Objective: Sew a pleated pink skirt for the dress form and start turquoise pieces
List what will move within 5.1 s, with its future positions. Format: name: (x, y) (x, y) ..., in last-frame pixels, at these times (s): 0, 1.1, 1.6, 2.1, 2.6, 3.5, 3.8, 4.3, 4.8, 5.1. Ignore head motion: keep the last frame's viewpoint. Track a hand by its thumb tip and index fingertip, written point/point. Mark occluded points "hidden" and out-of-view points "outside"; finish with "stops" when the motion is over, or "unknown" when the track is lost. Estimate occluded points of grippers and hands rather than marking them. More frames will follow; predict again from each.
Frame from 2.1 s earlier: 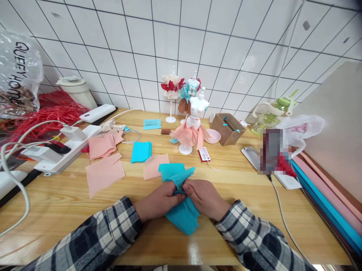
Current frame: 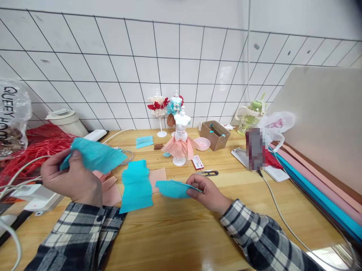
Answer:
turquoise fabric piece: (96, 156) (180, 205) (180, 197) (182, 189) (191, 186) (175, 185) (188, 202) (186, 194) (185, 190) (182, 190)
left hand: (121, 149)/(121, 150) (181, 186)/(177, 181) (175, 182)/(177, 171) (182, 188)/(183, 194) (188, 195)/(187, 202) (176, 205)/(175, 190) (148, 168)/(150, 159) (162, 181)/(177, 194) (170, 183)/(180, 186) (173, 184)/(177, 176)
right hand: (187, 194)/(189, 191) (183, 185)/(183, 166) (185, 181)/(188, 177) (188, 183)/(186, 175) (197, 170)/(198, 170) (199, 182)/(192, 183) (202, 190)/(192, 189) (193, 193)/(187, 193) stops

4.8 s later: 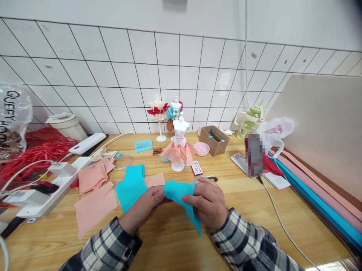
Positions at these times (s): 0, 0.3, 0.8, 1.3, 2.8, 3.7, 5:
turquoise fabric piece: (183, 198) (180, 198) (162, 187) (166, 204) (168, 215) (169, 218) (172, 220)
black thread snips: (210, 179) (210, 179) (207, 182) (204, 183) hidden hidden hidden
left hand: (167, 191)/(178, 193) (170, 191)/(176, 182) (159, 180)/(160, 182) (168, 185)/(171, 184) (173, 189)/(175, 188) (174, 189)/(176, 189) (177, 194)/(177, 196)
right hand: (191, 198)/(184, 201) (191, 199)/(183, 204) (200, 184)/(195, 179) (208, 187)/(209, 184) (190, 189)/(192, 199) (188, 191)/(192, 199) (188, 192)/(193, 200)

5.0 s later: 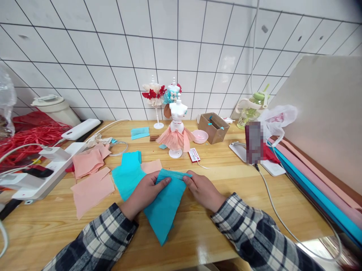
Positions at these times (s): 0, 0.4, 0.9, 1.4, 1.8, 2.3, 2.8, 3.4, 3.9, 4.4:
turquoise fabric piece: (167, 202) (167, 204) (168, 206) (167, 206) (167, 208) (167, 209) (168, 210) (167, 212) (167, 213) (167, 216)
left hand: (172, 179)/(172, 181) (172, 180)/(173, 181) (174, 182)/(177, 177) (175, 182)/(178, 178) (176, 184)/(179, 180) (175, 183)/(181, 180) (177, 184)/(180, 187) (177, 185)/(180, 192) (178, 186)/(180, 194) (180, 190)/(177, 199)
right hand: (183, 178)/(188, 185) (183, 178)/(188, 185) (182, 178)/(186, 185) (182, 179)/(186, 186) (181, 180)/(183, 185) (181, 180)/(183, 185) (179, 181)/(182, 185) (178, 182)/(181, 185) stops

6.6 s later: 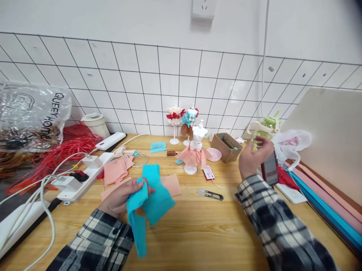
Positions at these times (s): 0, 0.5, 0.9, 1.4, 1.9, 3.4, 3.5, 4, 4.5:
turquoise fabric piece: (137, 212) (135, 191) (134, 179) (136, 177) (134, 172) (146, 136) (145, 131) (174, 190) (186, 185)
turquoise fabric piece: (158, 202) (156, 206) (185, 234) (188, 242) (191, 242) (191, 239) (192, 239) (197, 245) (200, 228)
folded turquoise fabric stack: (151, 172) (151, 172) (151, 172) (151, 172) (143, 166) (148, 170) stops
right hand: (244, 146)/(246, 138) (168, 223)/(167, 221) (186, 198)/(185, 198) (187, 203)/(186, 201) (187, 203)/(187, 203) (187, 203)/(186, 201) (187, 202)/(186, 201) (190, 213)/(186, 211) (193, 195)/(192, 194)

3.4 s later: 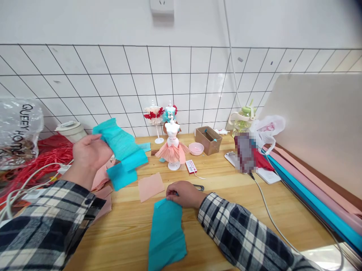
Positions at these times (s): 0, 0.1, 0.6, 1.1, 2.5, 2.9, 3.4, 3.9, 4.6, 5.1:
turquoise fabric piece: (117, 140) (112, 135) (152, 189) (162, 183) (170, 203) (181, 203) (169, 204) (171, 199) (175, 202) (178, 197)
turquoise fabric piece: (167, 233) (167, 232) (168, 237) (162, 223) (171, 199) (181, 197) (168, 203) (170, 198) (174, 201) (177, 196)
left hand: (102, 130)/(111, 127) (106, 131)/(108, 124) (154, 169)/(154, 172) (165, 178)/(169, 182) (178, 198)/(176, 196) (181, 211)/(186, 210) (166, 186)/(174, 189) (166, 181)/(174, 181) (173, 201)/(180, 203) (176, 210)/(178, 215)
right hand: (168, 199)/(168, 198) (168, 199)/(167, 198) (168, 209)/(164, 207) (166, 191)/(166, 190) (178, 173)/(178, 174) (189, 165)/(188, 165) (193, 159)/(196, 170) (177, 178)/(183, 182) (183, 172)/(177, 180) (188, 167)/(182, 168)

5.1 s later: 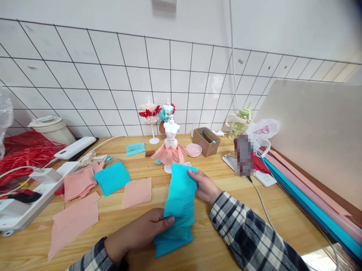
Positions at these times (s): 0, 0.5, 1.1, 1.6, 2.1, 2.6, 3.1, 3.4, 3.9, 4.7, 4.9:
turquoise fabric piece: (178, 205) (181, 204) (175, 205) (160, 200) (161, 196) (163, 198) (164, 198) stops
turquoise fabric piece: (178, 205) (181, 204) (175, 205) (160, 200) (161, 196) (163, 198) (164, 198) stops
black thread snips: (197, 193) (197, 193) (197, 193) (188, 188) (184, 190) (181, 194) (181, 193) (181, 194) (181, 196) (177, 197) (178, 197)
left hand: (176, 221)/(178, 226) (178, 218)/(181, 228) (170, 203)/(174, 208) (156, 187)/(164, 186) (165, 200)/(166, 189) (168, 203)/(167, 192) (170, 204)/(169, 194) (170, 205)/(169, 194) (171, 207)/(170, 192) stops
right hand: (188, 171)/(181, 171) (195, 165)/(191, 164) (199, 160)/(194, 165) (193, 186)/(196, 185) (188, 177)/(185, 194) (184, 182)/(188, 200) (182, 183)/(185, 201) (181, 184)/(186, 199) (180, 186)/(184, 201) stops

